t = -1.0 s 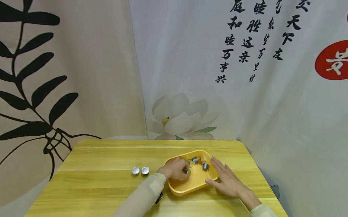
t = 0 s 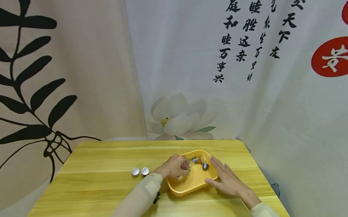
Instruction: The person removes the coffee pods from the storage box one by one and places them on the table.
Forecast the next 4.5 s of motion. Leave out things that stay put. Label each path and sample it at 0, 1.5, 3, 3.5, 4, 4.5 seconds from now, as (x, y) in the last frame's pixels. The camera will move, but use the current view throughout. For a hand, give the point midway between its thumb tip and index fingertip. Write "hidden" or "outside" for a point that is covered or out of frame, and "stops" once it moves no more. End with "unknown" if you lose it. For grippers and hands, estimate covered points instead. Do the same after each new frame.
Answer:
green coffee pod: (186, 169) (171, 163) (125, 168) (125, 172) stops
left hand: (185, 170) (170, 165) (126, 169) (126, 172) stops

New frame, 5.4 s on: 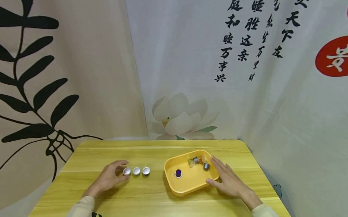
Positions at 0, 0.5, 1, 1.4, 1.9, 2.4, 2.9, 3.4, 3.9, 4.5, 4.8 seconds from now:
purple coffee pod: (178, 173) (178, 173) (178, 173) (178, 173) (178, 173) (178, 173) (179, 174) (182, 174) (185, 170) (183, 165) (181, 164)
left hand: (127, 170) (128, 162) (146, 159) (166, 162) (178, 169) (179, 172) (178, 175) (180, 176) (183, 172) (184, 165) (181, 164)

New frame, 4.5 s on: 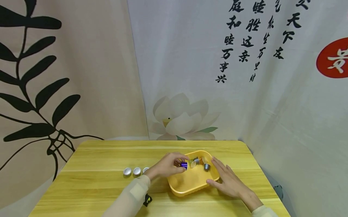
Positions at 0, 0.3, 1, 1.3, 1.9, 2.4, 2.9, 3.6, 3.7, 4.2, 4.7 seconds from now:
purple coffee pod: (184, 166) (181, 164) (172, 162) (164, 161) (145, 159) (130, 162) (120, 165) (117, 170) stops
left hand: (184, 165) (182, 165) (170, 163) (163, 161) (144, 160) (130, 161) (120, 164) (116, 171) stops

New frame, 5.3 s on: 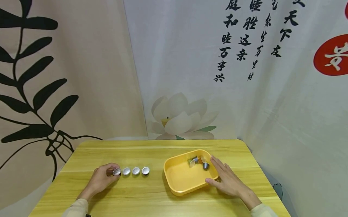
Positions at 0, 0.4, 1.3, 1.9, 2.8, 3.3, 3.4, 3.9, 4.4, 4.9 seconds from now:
left hand: (117, 173) (117, 173) (118, 171) (118, 162) (143, 154) (160, 155) (163, 155) (177, 159) (187, 162) (190, 163)

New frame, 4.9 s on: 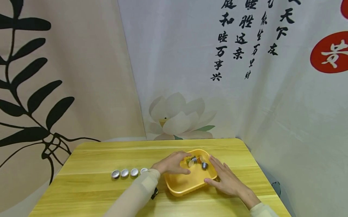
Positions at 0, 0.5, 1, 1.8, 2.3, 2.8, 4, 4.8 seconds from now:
green coffee pod: (190, 163) (190, 163) (190, 165) (190, 168) (189, 167) (189, 166) (175, 161) (160, 163)
left hand: (188, 163) (191, 164) (189, 167) (190, 171) (188, 170) (188, 167) (174, 163) (161, 165)

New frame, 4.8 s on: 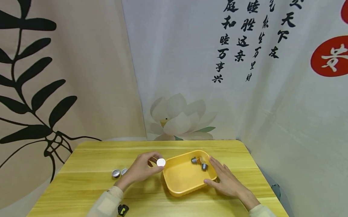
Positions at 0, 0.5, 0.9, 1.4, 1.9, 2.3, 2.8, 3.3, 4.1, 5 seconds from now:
green coffee pod: (161, 163) (152, 166) (145, 172) (143, 175) (142, 179) stops
left hand: (161, 165) (152, 168) (145, 172) (144, 176) (142, 180) (142, 182) (142, 183) (142, 182) (142, 183) (137, 184)

